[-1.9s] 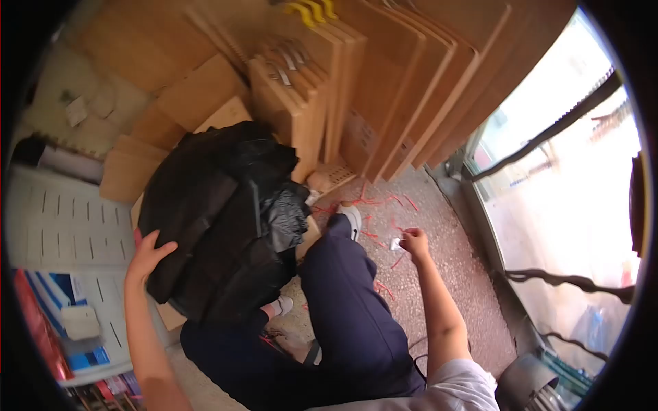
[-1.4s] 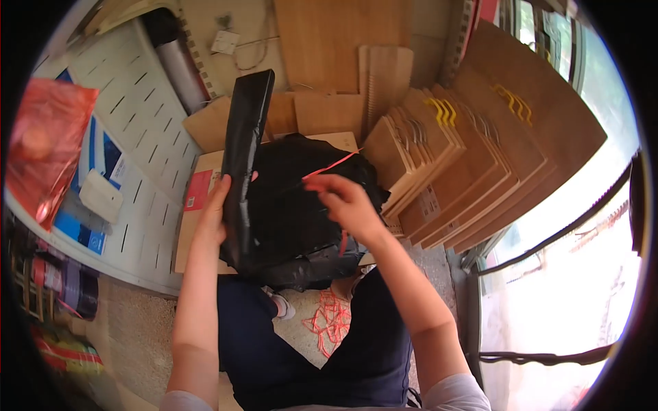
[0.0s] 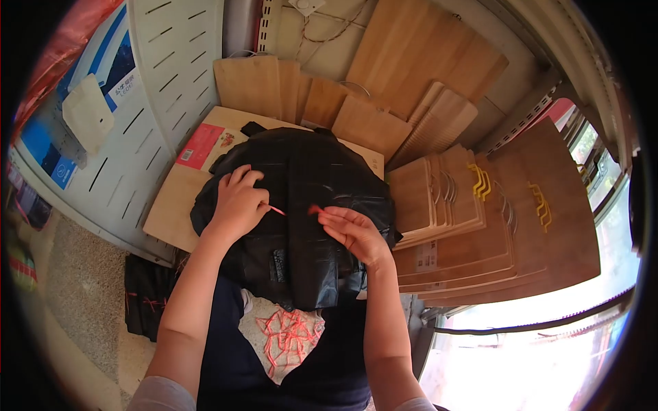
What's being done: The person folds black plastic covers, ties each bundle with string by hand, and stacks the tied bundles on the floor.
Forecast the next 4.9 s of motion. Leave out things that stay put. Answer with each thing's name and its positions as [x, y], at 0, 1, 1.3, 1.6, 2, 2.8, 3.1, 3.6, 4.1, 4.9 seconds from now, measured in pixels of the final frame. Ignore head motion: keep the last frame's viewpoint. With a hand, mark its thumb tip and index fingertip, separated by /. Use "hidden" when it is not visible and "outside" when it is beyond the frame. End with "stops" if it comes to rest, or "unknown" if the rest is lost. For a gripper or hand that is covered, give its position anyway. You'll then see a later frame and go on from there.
folded black plastic cover bundle: [311, 224] [294, 250] [296, 238] [293, 240] [295, 241] [288, 256] [292, 246] [292, 242] [289, 250] [293, 246]
red plastic string: [309, 211] [301, 192] [305, 220] [298, 230] [303, 228] [308, 216] [305, 229] [308, 228] [304, 243] [311, 233]
left hand: [267, 207]/[262, 205] [329, 217]/[329, 213] [308, 202]/[316, 203] [302, 213]/[310, 212] [296, 216]/[297, 217] [297, 234]/[297, 233] [302, 212]/[305, 211] [298, 218]/[298, 222] [304, 230]/[305, 225] [306, 223]/[307, 220]
right hand: [340, 220]/[330, 207] [313, 221]/[306, 221] [322, 214]/[310, 216] [305, 228]/[303, 219] [319, 227]/[325, 229] [304, 233]/[300, 222] [305, 232]/[302, 226] [322, 220]/[314, 216] [312, 236]/[311, 232] [315, 224]/[322, 228]

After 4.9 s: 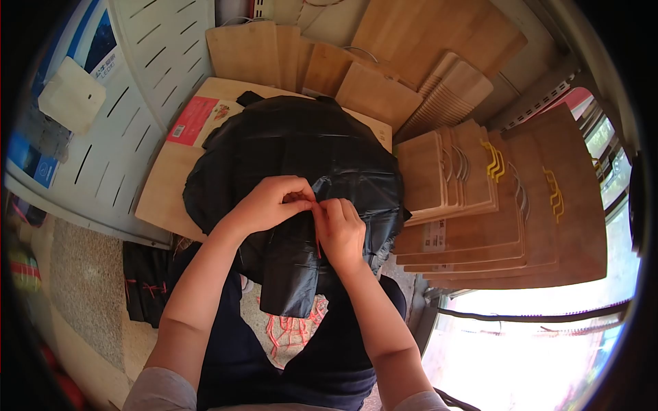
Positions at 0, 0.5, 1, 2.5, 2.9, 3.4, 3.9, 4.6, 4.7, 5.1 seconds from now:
folded black plastic cover bundle: [294, 228] [294, 229] [292, 222] [123, 284] stops
red plastic string: [314, 209] [312, 207] [303, 207] [125, 286] stops
folded black plastic cover bundle: hidden hidden [317, 164] [317, 164] [317, 164] [317, 164] [308, 173] [290, 185] [288, 183] [297, 185]
left hand: [308, 204]/[310, 200] [304, 205]/[307, 203] [283, 194]/[281, 170] [142, 288]/[134, 277] [184, 268]/[181, 246] [243, 210]/[234, 197] [256, 215]/[257, 207] [215, 219]/[218, 210] [218, 208]/[217, 197] [214, 252]/[229, 222]
right hand: [318, 205]/[326, 209] [317, 205]/[325, 212] [313, 216]/[324, 221] [268, 317]/[267, 308] [374, 317]/[368, 308] [383, 290]/[376, 283] [380, 285]/[375, 277] [352, 291]/[348, 267] [349, 288]/[345, 264] [358, 282]/[350, 263]

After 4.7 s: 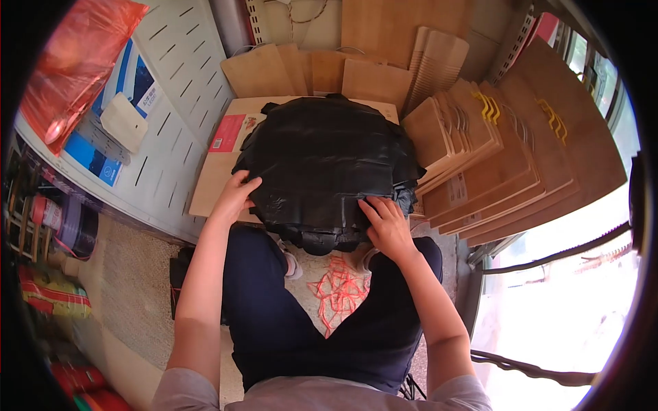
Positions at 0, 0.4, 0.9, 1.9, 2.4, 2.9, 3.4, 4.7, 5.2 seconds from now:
folded black plastic cover bundle: [317, 167] [323, 167] [325, 164] [339, 157] [342, 165] [341, 159] [342, 161] [329, 176] [330, 168]
left hand: [259, 178]/[258, 174] [258, 211]/[268, 180] [273, 200]/[270, 193] [308, 191]/[322, 168] [328, 200]/[325, 176] [307, 153]/[308, 137] [304, 121]/[310, 110] [302, 150]/[302, 137] [297, 149]/[300, 136]
right hand: [374, 228]/[364, 203] [380, 219]/[367, 200] [378, 204]/[371, 191] [394, 158]/[375, 175] [373, 113]/[369, 114] [375, 109]/[370, 99] [377, 118]/[371, 105] [371, 155]/[366, 135] [372, 150]/[373, 140]

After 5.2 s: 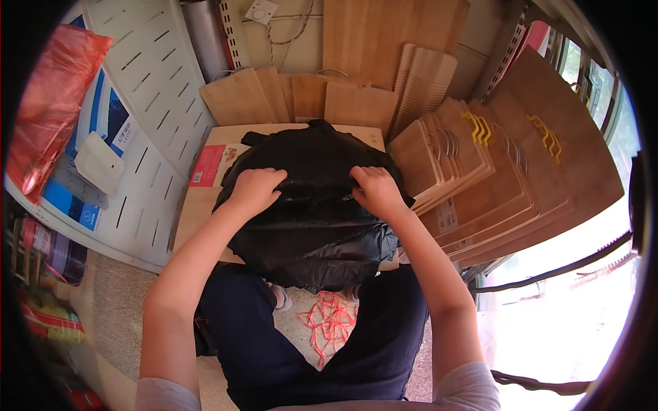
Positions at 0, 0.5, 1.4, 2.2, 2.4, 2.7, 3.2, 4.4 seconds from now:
folded black plastic cover bundle: [315, 200] [310, 215] [333, 186] [336, 180] [347, 177] [303, 169] [306, 205] [298, 222]
red plastic string: hidden hidden [436, 278] [398, 276] [440, 261] [405, 188] [240, 194] [271, 195]
left hand: [277, 192]/[279, 178] [265, 199]/[279, 184] [292, 205]/[316, 186] [294, 217]/[319, 195] [309, 203]/[323, 185] [283, 180]/[289, 172] [294, 208]/[299, 207] [322, 194]/[327, 184]
right hand: [356, 189]/[357, 179] [357, 210]/[348, 194] [452, 276]/[450, 275] [403, 277]/[405, 276] [444, 268]/[444, 265] [410, 213]/[403, 199] [333, 210]/[327, 207] [311, 205]/[307, 206]

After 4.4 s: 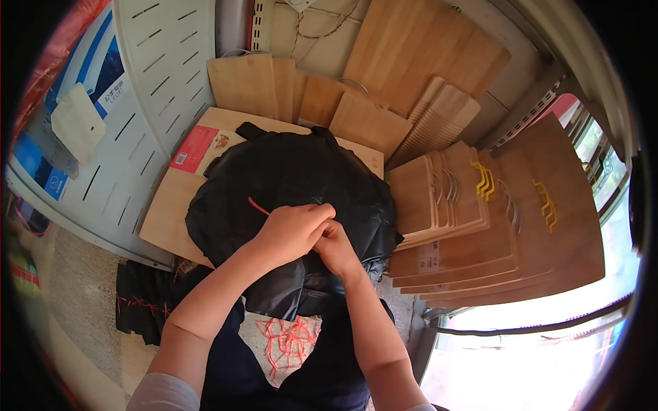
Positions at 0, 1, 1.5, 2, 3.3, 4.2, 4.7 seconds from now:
folded black plastic cover bundle: [287, 247] [294, 242] [278, 255] [289, 244] [287, 249] [262, 274] [140, 343]
red plastic string: [262, 209] [300, 231] [306, 249] [313, 221] [303, 232] [280, 269] [150, 341]
left hand: [321, 223]/[329, 214] [271, 216]/[274, 220] [305, 245]/[304, 255] [296, 231]/[299, 227] [293, 230]/[291, 229] [245, 310]/[234, 272] [130, 353]/[126, 336]
right hand: [304, 229]/[299, 230] [320, 238]/[323, 235] [299, 241]/[289, 240] [311, 227]/[303, 231] [308, 231]/[301, 232] [265, 283]/[259, 282] [246, 336]/[243, 326]

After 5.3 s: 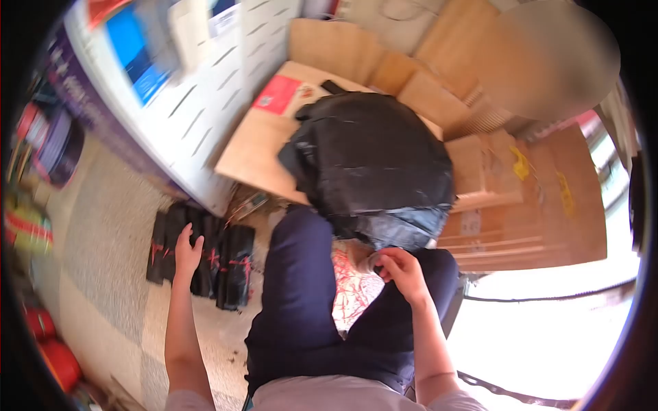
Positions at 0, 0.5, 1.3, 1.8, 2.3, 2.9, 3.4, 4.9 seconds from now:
black plastic cover sheet: [378, 156] [378, 156] [448, 178] [435, 184] [430, 174] [449, 195] [517, 126] [373, 172]
left hand: [201, 238]/[189, 223] [363, 220]/[390, 191] [362, 194]/[376, 182] [339, 213]/[363, 200] [326, 166]/[326, 142] [380, 197]/[384, 191] [484, 80]/[483, 81] [216, 333]/[225, 338]
right hand: [384, 258]/[380, 253] [444, 226]/[438, 223] [434, 208]/[413, 202] [428, 218]/[421, 209] [428, 219]/[421, 212] [453, 233]/[447, 223] [532, 170]/[527, 161] [402, 201]/[394, 194]

